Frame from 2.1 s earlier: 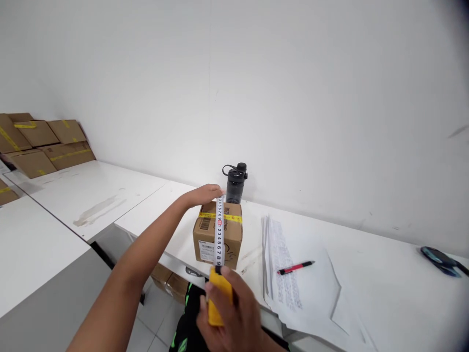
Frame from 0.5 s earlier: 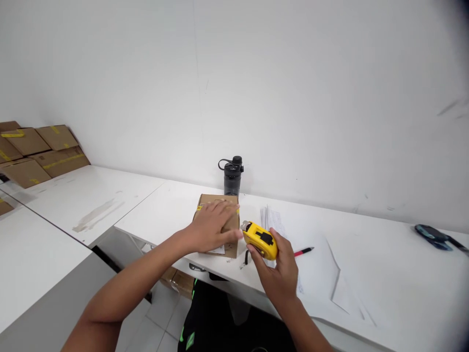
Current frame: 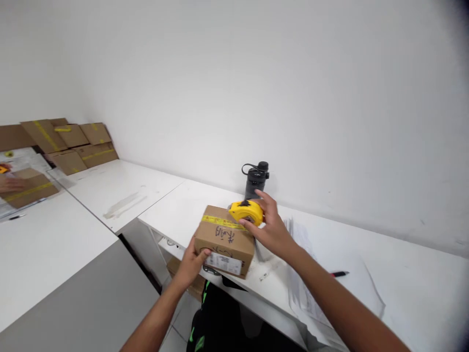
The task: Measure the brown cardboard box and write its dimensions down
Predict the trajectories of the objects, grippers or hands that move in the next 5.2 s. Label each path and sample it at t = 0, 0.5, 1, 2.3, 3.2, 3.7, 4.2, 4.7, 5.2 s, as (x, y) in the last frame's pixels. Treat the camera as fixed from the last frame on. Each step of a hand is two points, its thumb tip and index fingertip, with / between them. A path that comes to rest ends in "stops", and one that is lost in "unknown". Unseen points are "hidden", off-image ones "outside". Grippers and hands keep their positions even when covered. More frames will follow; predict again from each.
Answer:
brown cardboard box with yellow tape: (226, 241) (237, 251) (236, 244) (236, 247) (235, 227) stops
yellow tape measure: (246, 212) (212, 221) (270, 231) (222, 220) (305, 284) (299, 282) stops
red and black pen: (335, 275) (335, 275) (335, 275) hidden (323, 268) (398, 330) (389, 327) stops
left hand: (208, 248)/(202, 227) (212, 231)/(205, 217) (211, 232)/(206, 220) (211, 229)/(201, 215) (316, 297)/(302, 285) (306, 284)/(301, 274) stops
right hand: (243, 221)/(254, 192) (211, 222)/(200, 212) (275, 236)/(260, 222) (223, 224)/(214, 205) (353, 273)/(341, 265) (342, 294)/(341, 316) (336, 297)/(366, 331) (337, 297)/(365, 333) (339, 298)/(358, 332)

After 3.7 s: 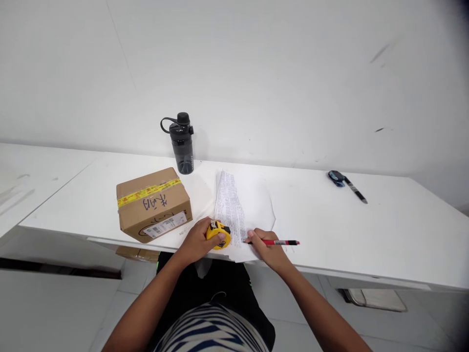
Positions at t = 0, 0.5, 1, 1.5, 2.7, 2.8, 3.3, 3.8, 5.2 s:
yellow tape measure: (219, 234) (219, 234) (219, 234) (219, 234) (219, 235) (219, 234) (218, 240) (157, 271) (182, 233)
red and black pen: (276, 242) (272, 244) (272, 245) (273, 245) (275, 246) (275, 246) (262, 249) (233, 224) (233, 224)
left hand: (223, 234)/(222, 226) (224, 234)/(220, 227) (224, 234)/(220, 228) (224, 235)/(220, 229) (225, 237)/(220, 230) (225, 237)/(220, 230) (228, 249)/(222, 235) (140, 309)/(124, 253) (112, 178)/(117, 178)
right hand: (247, 231)/(247, 246) (244, 235)/(260, 250) (244, 235)/(260, 251) (245, 235)/(256, 253) (246, 235)/(251, 254) (245, 237)/(251, 254) (246, 230)/(245, 227) (159, 294)/(157, 254) (173, 244)/(177, 213)

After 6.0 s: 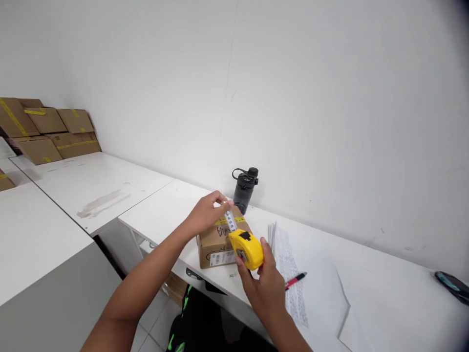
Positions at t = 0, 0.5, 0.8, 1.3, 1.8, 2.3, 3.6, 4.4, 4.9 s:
brown cardboard box with yellow tape: (220, 240) (200, 232) (202, 248) (206, 246) (206, 243) (205, 243) (204, 251) (201, 229) (201, 229)
yellow tape measure: (246, 248) (260, 231) (198, 214) (200, 222) (238, 220) (234, 220) (179, 221) (292, 245) (300, 261)
red and black pen: (294, 281) (294, 281) (294, 281) (294, 281) (294, 281) (294, 281) (294, 281) (283, 271) (369, 280)
left hand: (233, 204)/(229, 209) (192, 257)/(178, 221) (195, 271)/(172, 234) (199, 260)/(179, 230) (198, 258)/(180, 230) (198, 258)/(179, 230) (197, 254)/(174, 229) (300, 243)/(294, 241) (308, 274)/(296, 264)
right hand: (239, 259)/(259, 237) (254, 239)/(269, 220) (199, 220)/(200, 201) (202, 229)/(198, 211) (239, 227)/(237, 210) (236, 227)/(233, 209) (181, 230)/(179, 213) (299, 269)/(293, 262) (334, 250)/(325, 258)

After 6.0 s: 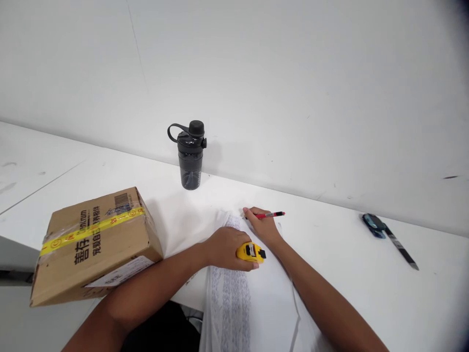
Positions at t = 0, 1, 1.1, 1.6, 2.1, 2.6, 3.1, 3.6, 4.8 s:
yellow tape measure: (251, 252) (251, 252) (251, 253) (251, 254) (257, 258) outside outside (144, 219) (97, 296)
red and black pen: (267, 215) (268, 215) (268, 214) (267, 216) (250, 224) (236, 237) stops
right hand: (244, 209)/(247, 221) (246, 207)/(250, 220) (246, 208)/(251, 221) (246, 208)/(252, 222) (241, 220)/(239, 215) (200, 287)/(194, 238) outside (156, 220)/(161, 187) (45, 348)/(62, 286)

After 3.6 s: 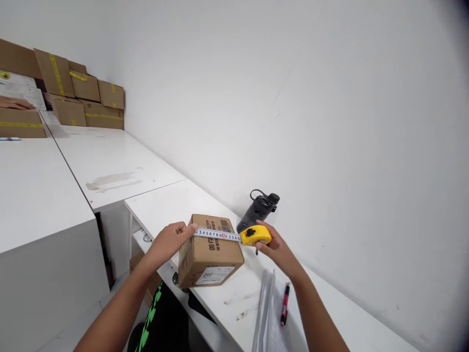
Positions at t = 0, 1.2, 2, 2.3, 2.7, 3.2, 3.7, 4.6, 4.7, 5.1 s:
brown cardboard box with yellow tape: (210, 250) (210, 250) (210, 250) (210, 250) (210, 250) (210, 250) (212, 247) (222, 253) stops
yellow tape measure: (255, 235) (228, 264) (291, 333) (298, 302) (292, 290) (323, 333) (313, 302) (282, 278) (290, 267) (271, 256)
left hand: (196, 224)/(182, 237) (225, 200)/(214, 207) (286, 325)/(282, 310) (317, 305)/(303, 299) (302, 291)/(299, 288) outside/(333, 297) (201, 257)/(192, 220) (210, 231)/(193, 243) (202, 218)/(187, 230) (210, 230)/(198, 239)
right hand: (257, 239)/(258, 220) (224, 272)/(240, 246) outside/(300, 319) (313, 305)/(294, 277) (318, 306)/(295, 275) (307, 343)/(305, 304) (310, 308)/(304, 285) (281, 289)/(277, 268) (287, 280)/(282, 258) (273, 267)/(266, 238)

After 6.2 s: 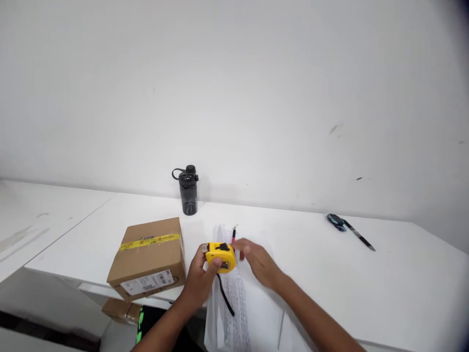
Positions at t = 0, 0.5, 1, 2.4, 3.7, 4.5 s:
yellow tape measure: (219, 257) (223, 246) (227, 250) (230, 248) (230, 247) hidden
red and black pen: (233, 238) (239, 248) (262, 217) (252, 226) (254, 225) (235, 233)
left hand: (219, 254)/(219, 250) (224, 246)/(215, 233) (224, 248)/(226, 237) (229, 251)/(234, 240) (229, 250)/(233, 241) unknown
right hand: (241, 246)/(224, 240) (250, 236)/(239, 235) (249, 209)/(243, 218) (238, 223)/(242, 233) (240, 222)/(243, 233) (241, 272)/(232, 235)

